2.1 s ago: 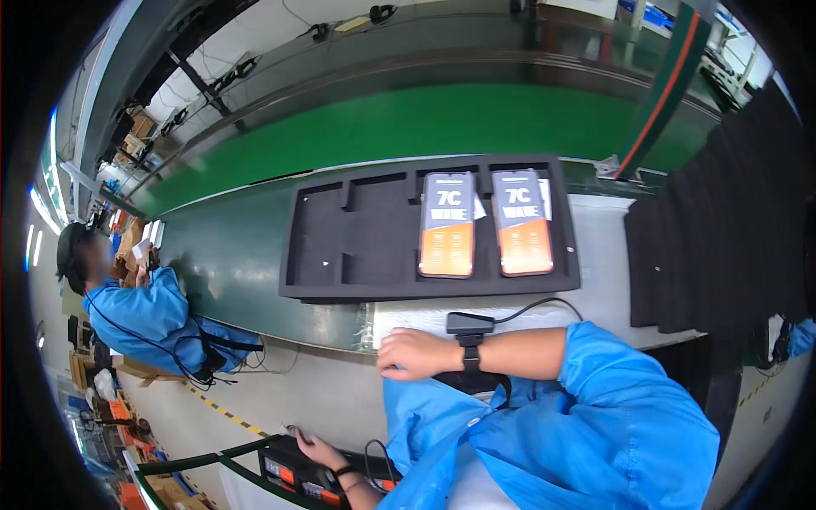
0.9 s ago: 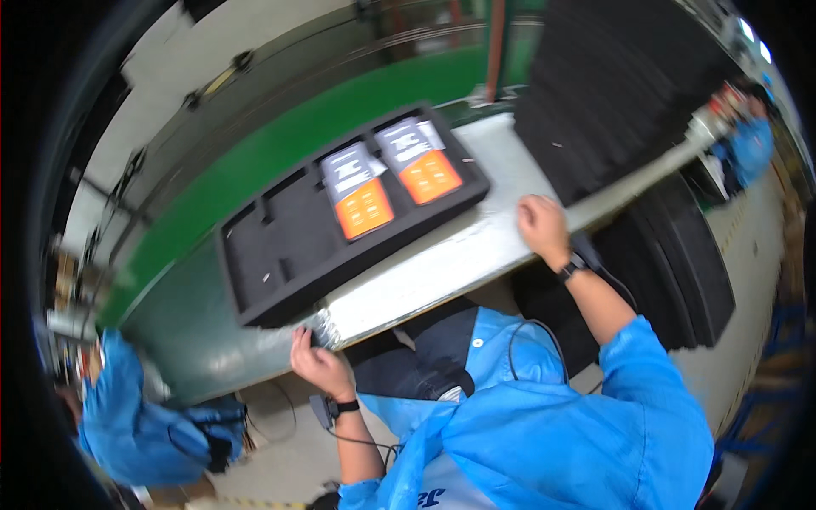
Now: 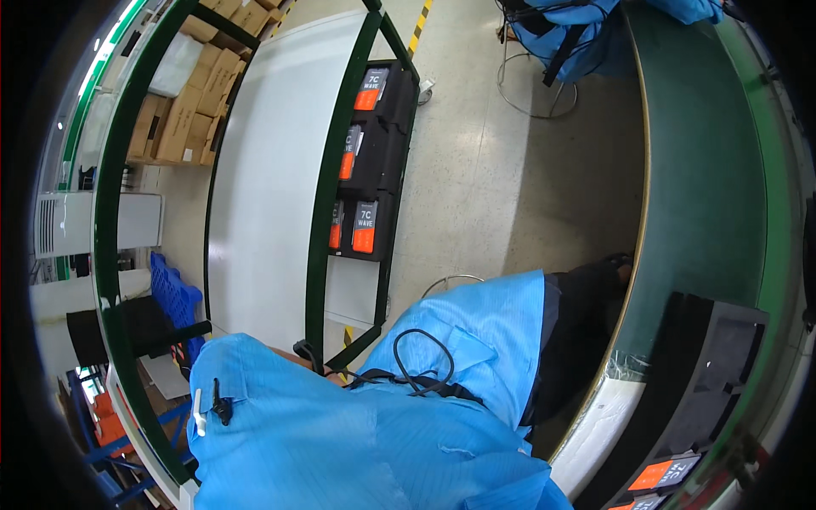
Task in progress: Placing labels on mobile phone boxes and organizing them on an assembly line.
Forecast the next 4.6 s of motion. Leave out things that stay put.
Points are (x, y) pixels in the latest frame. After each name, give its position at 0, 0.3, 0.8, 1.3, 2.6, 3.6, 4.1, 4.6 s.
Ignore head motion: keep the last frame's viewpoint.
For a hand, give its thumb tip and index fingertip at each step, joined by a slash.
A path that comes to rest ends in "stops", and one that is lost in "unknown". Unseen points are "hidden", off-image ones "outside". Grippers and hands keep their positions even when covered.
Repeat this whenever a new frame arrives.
left hand: (355, 386)/(365, 385) (331, 372)/(340, 379) (477, 219)/(479, 223) (517, 354)/(518, 351) (600, 289)/(595, 282) (646, 259)/(645, 263) (645, 265)/(646, 270) (672, 250)/(672, 256)
right hand: (519, 460)/(514, 460) (508, 494)/(498, 498) outside (577, 377)/(585, 367) (602, 367)/(601, 362) (609, 363)/(608, 360) (619, 374)/(619, 365) (618, 376)/(616, 366)

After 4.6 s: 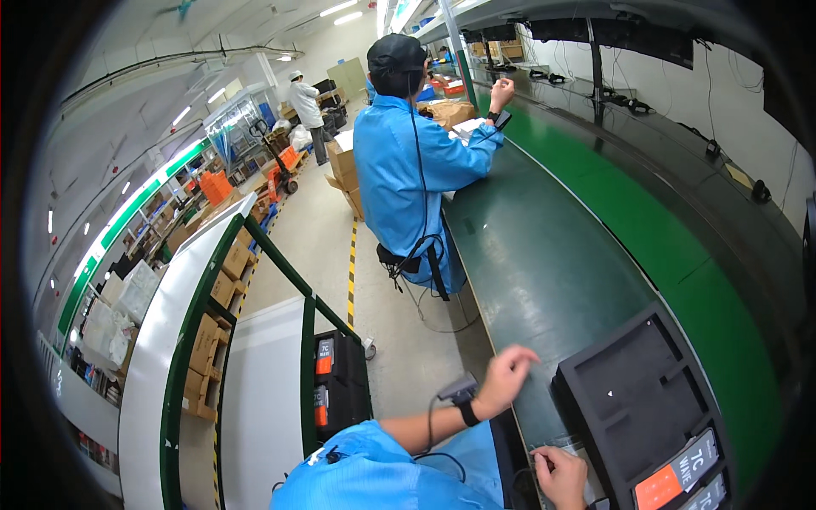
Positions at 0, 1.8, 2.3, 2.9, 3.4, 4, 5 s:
right hand: (542, 456)/(540, 451) (543, 465)/(546, 463) (550, 476)/(554, 472) outside outside (534, 497)/(543, 490) (539, 463)/(537, 460)

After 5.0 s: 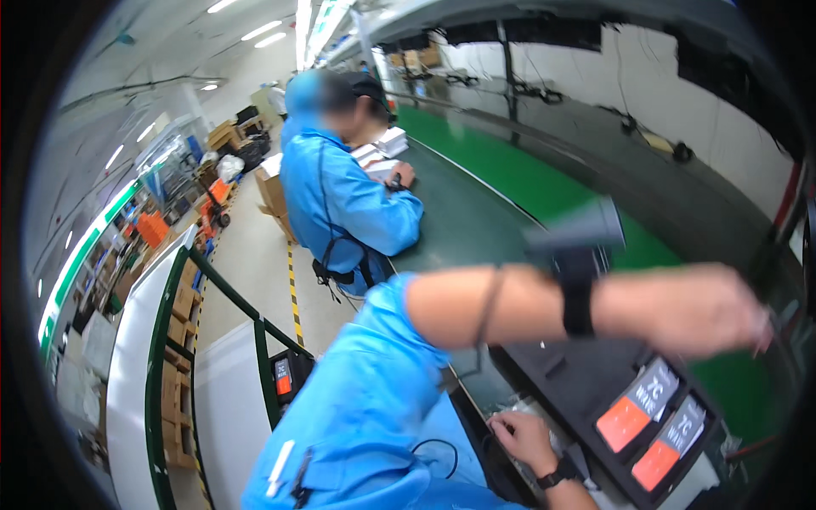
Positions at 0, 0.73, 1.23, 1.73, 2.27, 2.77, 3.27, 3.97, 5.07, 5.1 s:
right hand: (495, 425)/(494, 423) (490, 425)/(487, 422) (488, 427)/(485, 423) (500, 428)/(500, 425) (518, 417)/(516, 414) (503, 432)/(499, 432) (503, 427)/(503, 423) (498, 433)/(496, 427) (493, 440)/(488, 433) (493, 440)/(489, 433)

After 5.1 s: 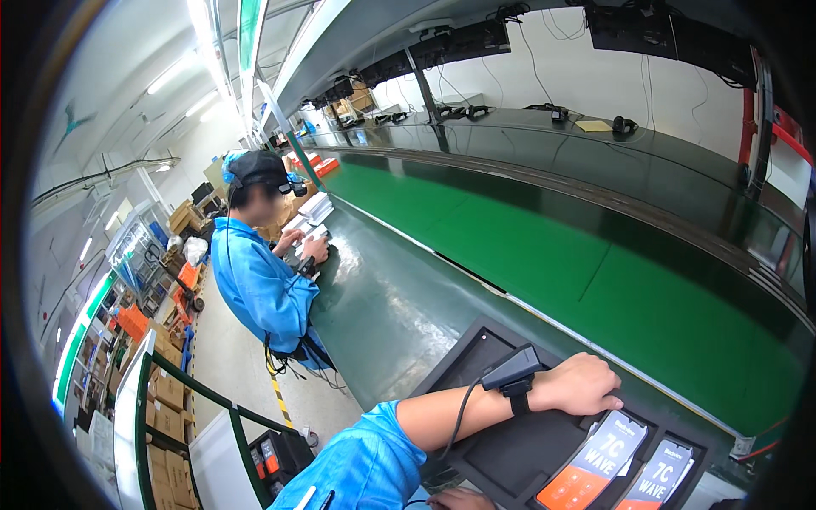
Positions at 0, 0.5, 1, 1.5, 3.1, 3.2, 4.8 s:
left hand: (616, 405)/(605, 392) (619, 397)/(607, 386) (624, 330)/(609, 353) (625, 321)/(607, 356) (573, 322)/(577, 334) (577, 327)/(582, 340) (596, 376)/(598, 374)
right hand: (439, 508)/(434, 501) (442, 506)/(439, 500) (444, 506)/(443, 501) (445, 506)/(445, 503) (445, 449)/(445, 447) (461, 445)/(461, 443) outside/(418, 507)

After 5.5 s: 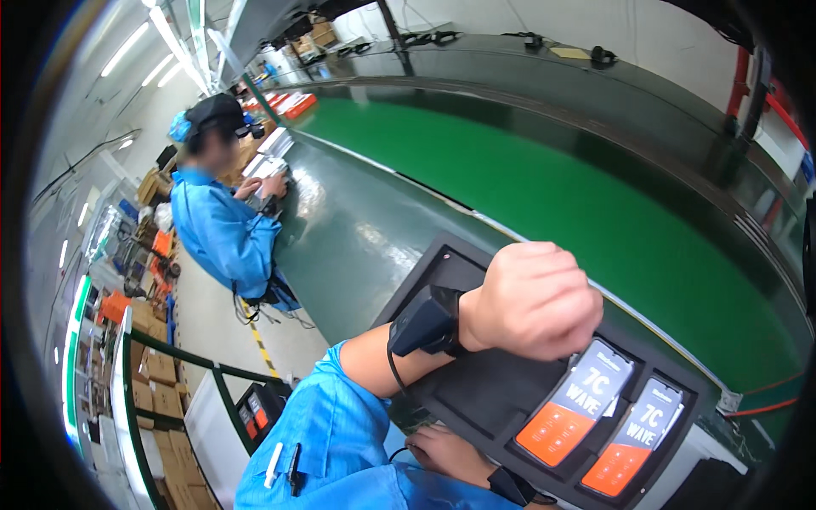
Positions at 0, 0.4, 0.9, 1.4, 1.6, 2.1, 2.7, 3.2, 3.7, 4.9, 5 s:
left hand: (585, 304)/(586, 299) (528, 407)/(535, 387) (371, 498)/(389, 474) (351, 494)/(380, 479) (377, 483)/(391, 463) (584, 333)/(571, 331) (587, 373)/(570, 372) (593, 332)/(578, 345) (596, 332)/(582, 345) (591, 339)/(581, 341) (586, 338)/(577, 336)

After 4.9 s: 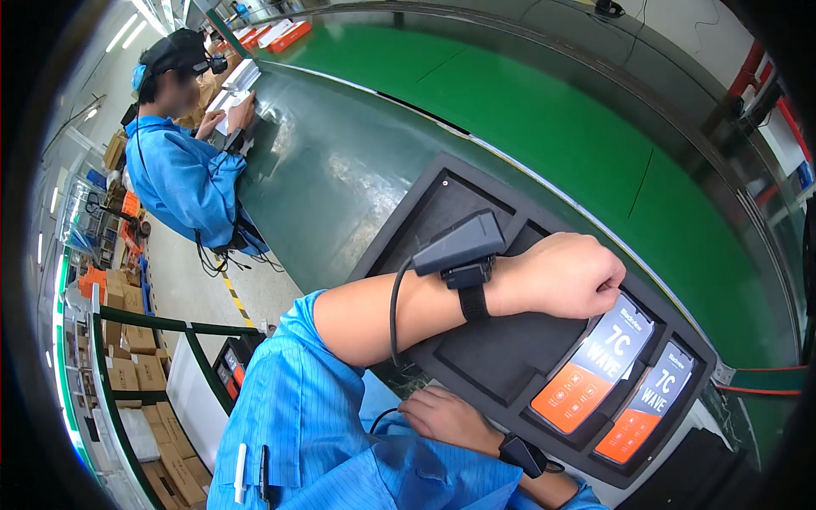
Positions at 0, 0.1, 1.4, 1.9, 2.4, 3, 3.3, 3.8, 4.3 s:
left hand: (610, 293)/(597, 293) (604, 291)/(593, 287) (593, 388)/(583, 387) (557, 441)/(547, 435) (565, 430)/(559, 426) (607, 248)/(596, 248) (611, 248)/(601, 249) (619, 240)/(611, 240) (616, 248)/(610, 248)
right hand: (409, 419)/(405, 411) (408, 419)/(405, 411) (401, 402)/(403, 400) (402, 401)/(405, 402) (417, 410)/(419, 408) (406, 416)/(403, 409) (407, 418)/(405, 411) (376, 407)/(381, 352) (399, 407)/(394, 403)

